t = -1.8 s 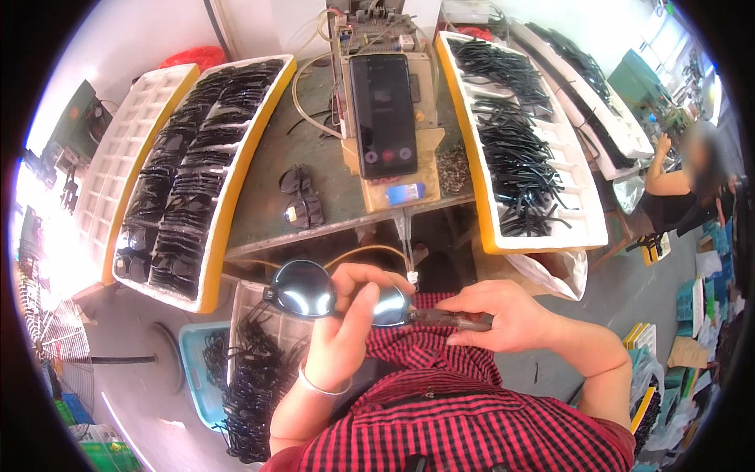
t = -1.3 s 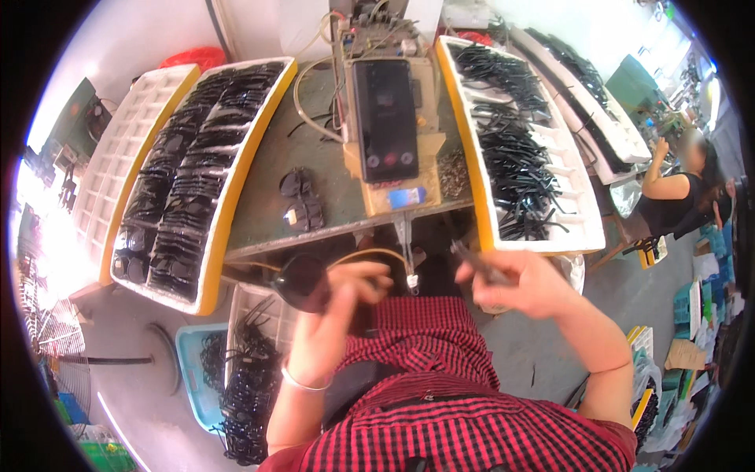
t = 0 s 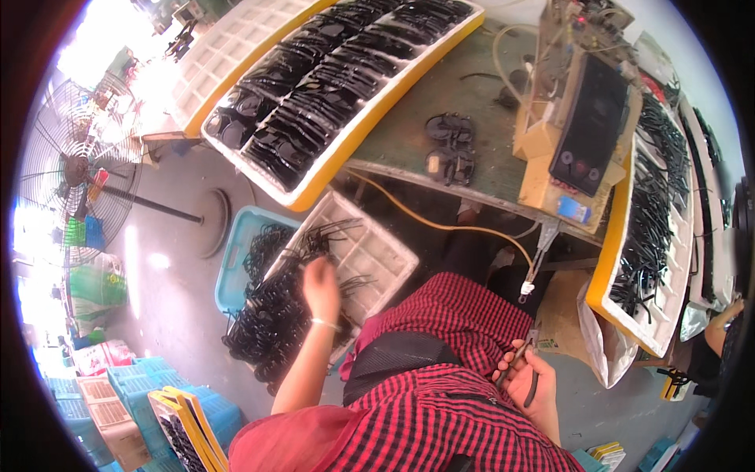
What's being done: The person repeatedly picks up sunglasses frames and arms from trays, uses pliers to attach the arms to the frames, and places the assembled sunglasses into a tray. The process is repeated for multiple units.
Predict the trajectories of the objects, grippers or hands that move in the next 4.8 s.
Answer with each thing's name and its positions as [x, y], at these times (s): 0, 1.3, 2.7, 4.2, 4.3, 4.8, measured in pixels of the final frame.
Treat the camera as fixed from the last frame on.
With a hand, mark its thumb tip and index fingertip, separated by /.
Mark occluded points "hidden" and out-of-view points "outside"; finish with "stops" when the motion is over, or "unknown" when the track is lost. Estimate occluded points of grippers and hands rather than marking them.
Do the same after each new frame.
pliers with dark handles: [519, 360] [553, 376] [562, 304] stops
black sunglasses: hidden [338, 307] [486, 278] stops
left hand: [331, 268]/[329, 262] [338, 288]/[341, 296] [499, 274]/[510, 266] [500, 272]/[511, 258] unknown
right hand: [531, 353]/[519, 344] [538, 384]/[539, 364] [540, 299]/[540, 294] stops

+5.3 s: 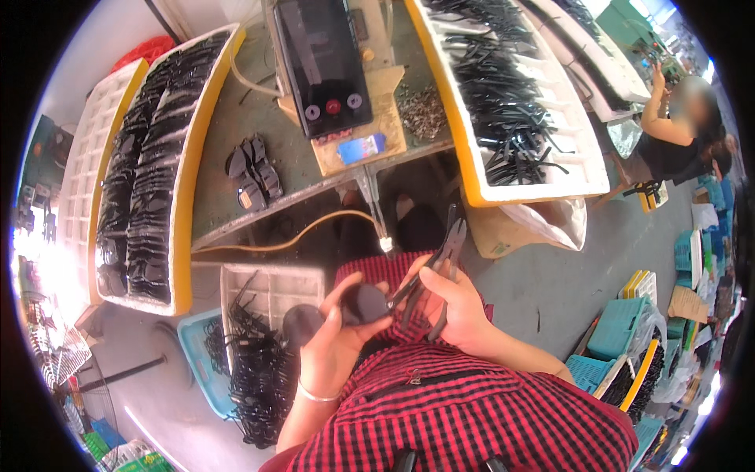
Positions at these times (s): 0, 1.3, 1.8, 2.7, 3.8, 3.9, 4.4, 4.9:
pliers with dark handles: [446, 262] [445, 281] [465, 193] [483, 234] [488, 258] [487, 253] [495, 250] [494, 249]
black sunglasses: [335, 314] [263, 295] [236, 285] hidden hidden hidden hidden hidden
stack of black sunglasses: [252, 172] [252, 172] [252, 172] [251, 167] [239, 132] [216, 126] [128, 106] [153, 93]
left hand: [333, 304]/[355, 273] [262, 256]/[309, 251] [242, 252]/[267, 251] [266, 161]/[225, 165] [237, 149]/[231, 141] [210, 144]/[208, 134] [144, 129]/[149, 115] [166, 113]/[173, 94]
right hand: [426, 269]/[413, 267] [449, 283]/[415, 252] [465, 228]/[451, 189] [474, 261]/[480, 225] [475, 275]/[476, 245] [475, 275]/[476, 245] [480, 268]/[487, 241] [482, 265]/[490, 245]

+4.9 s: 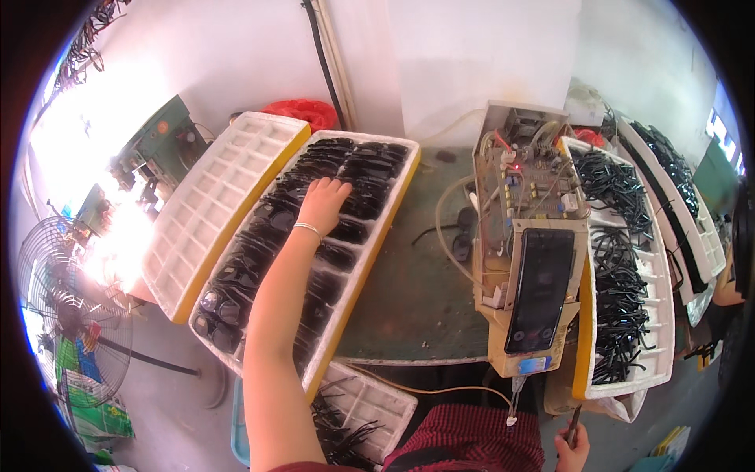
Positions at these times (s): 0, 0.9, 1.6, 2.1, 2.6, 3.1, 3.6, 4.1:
pliers with dark handles: [573, 425] [569, 427] [567, 433] [555, 434] [558, 435] [561, 442] [553, 447] [565, 456]
stack of black sunglasses: [333, 183] [360, 191] hidden hidden hidden hidden hidden hidden
black sunglasses: hidden hidden hidden hidden hidden hidden [319, 394] outside
left hand: [334, 204]/[348, 190] [359, 204]/[360, 195] [360, 196]/[344, 179] [222, 449]/[218, 441] [313, 461]/[313, 459] [322, 393]/[319, 395] [328, 398]/[323, 401] [409, 460]/[414, 452]
right hand: [560, 436]/[571, 421] [555, 437]/[562, 427] [550, 438]/[555, 431] [541, 449]/[549, 430] [550, 443]/[556, 422] [553, 449]/[561, 429] [544, 452]/[551, 434] [535, 468]/[550, 455]

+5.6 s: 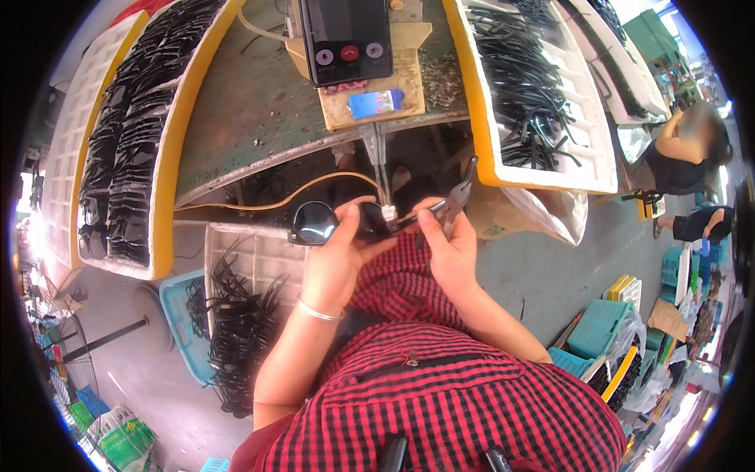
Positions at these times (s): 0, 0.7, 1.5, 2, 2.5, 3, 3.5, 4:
pliers with dark handles: [452, 208] [457, 208] [458, 210] [458, 208] [458, 208] [449, 229] [527, 105] [504, 167]
black sunglasses: [342, 222] [340, 224] [339, 224] [339, 224] [339, 224] [336, 257] [251, 280] [241, 290]
black temple arm: [441, 204] [445, 206] [446, 207] [444, 207] [444, 207] [421, 238] hidden hidden
left hand: [351, 207]/[372, 201] [349, 207]/[371, 198] [348, 208]/[370, 199] [347, 209]/[369, 200] [349, 210]/[369, 200] [338, 239]/[368, 231] [246, 258]/[269, 196] [246, 254]/[294, 254]
right hand: [423, 214]/[419, 208] [426, 216]/[420, 210] [427, 217]/[422, 210] [427, 215]/[422, 210] [431, 214]/[424, 207] [427, 235]/[419, 231] [518, 93]/[505, 94] [487, 184]/[470, 142]

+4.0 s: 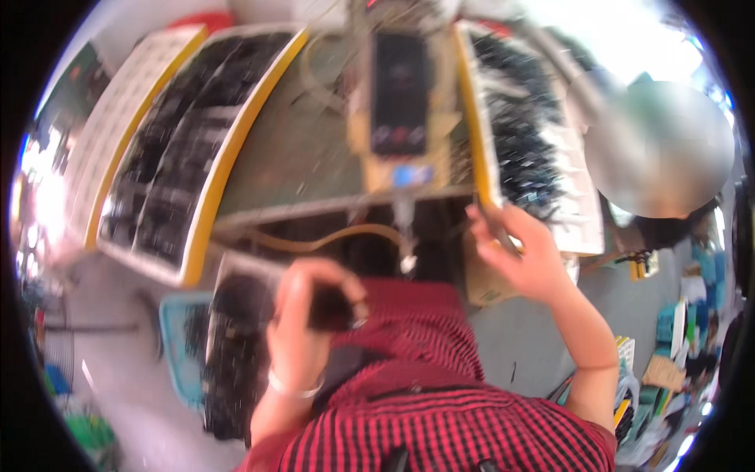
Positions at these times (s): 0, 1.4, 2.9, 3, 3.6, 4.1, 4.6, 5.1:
pliers with dark handles: [498, 230] [490, 149] [457, 316] [459, 315] [481, 325] [466, 300] [453, 267] [454, 266]
black sunglasses: [289, 304] [276, 216] [282, 176] stops
black sunglasses: hidden hidden hidden hidden [305, 346] [385, 309] [365, 283] [362, 277]
black temple arm: hidden hidden hidden hidden [280, 290] [362, 277] [443, 261] [449, 267]
left hand: [298, 276]/[335, 283] [286, 224]/[277, 218] [248, 305]/[245, 311] [249, 307]/[246, 313] [299, 327]/[311, 319] [396, 331]/[400, 306] [375, 270]/[388, 263] [373, 262]/[386, 254]
right hand: [484, 243]/[473, 211] [499, 166]/[500, 148] [454, 321]/[448, 309] [455, 321]/[449, 309] [455, 331]/[456, 304] [446, 302]/[445, 303] [430, 270]/[428, 264] [435, 270]/[430, 264]

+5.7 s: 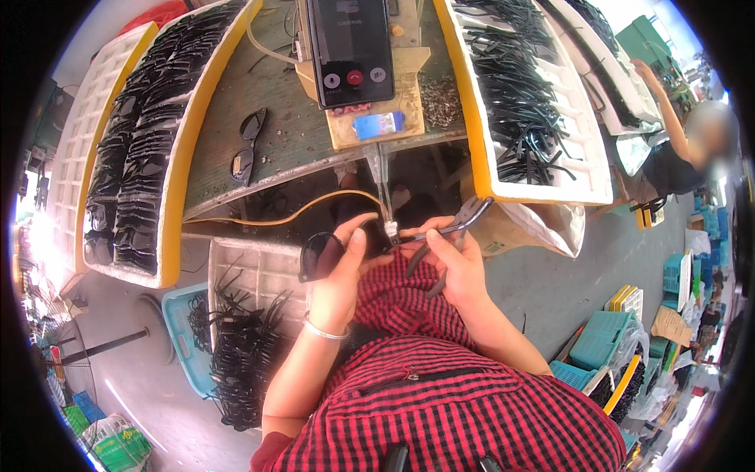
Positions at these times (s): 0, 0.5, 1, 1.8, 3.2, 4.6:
pliers with dark handles: [454, 227] hidden hidden [439, 263] [520, 71] [430, 287]
black sunglasses: [346, 248] [345, 245] [345, 245] [338, 286] [311, 273] [279, 258]
black temple arm: [448, 229] hidden hidden [428, 269] hidden hidden
left hand: [357, 230]/[372, 217] [356, 229]/[372, 216] [356, 228]/[372, 215] [351, 271]/[366, 259] [319, 255]/[345, 247] [287, 232]/[331, 218]

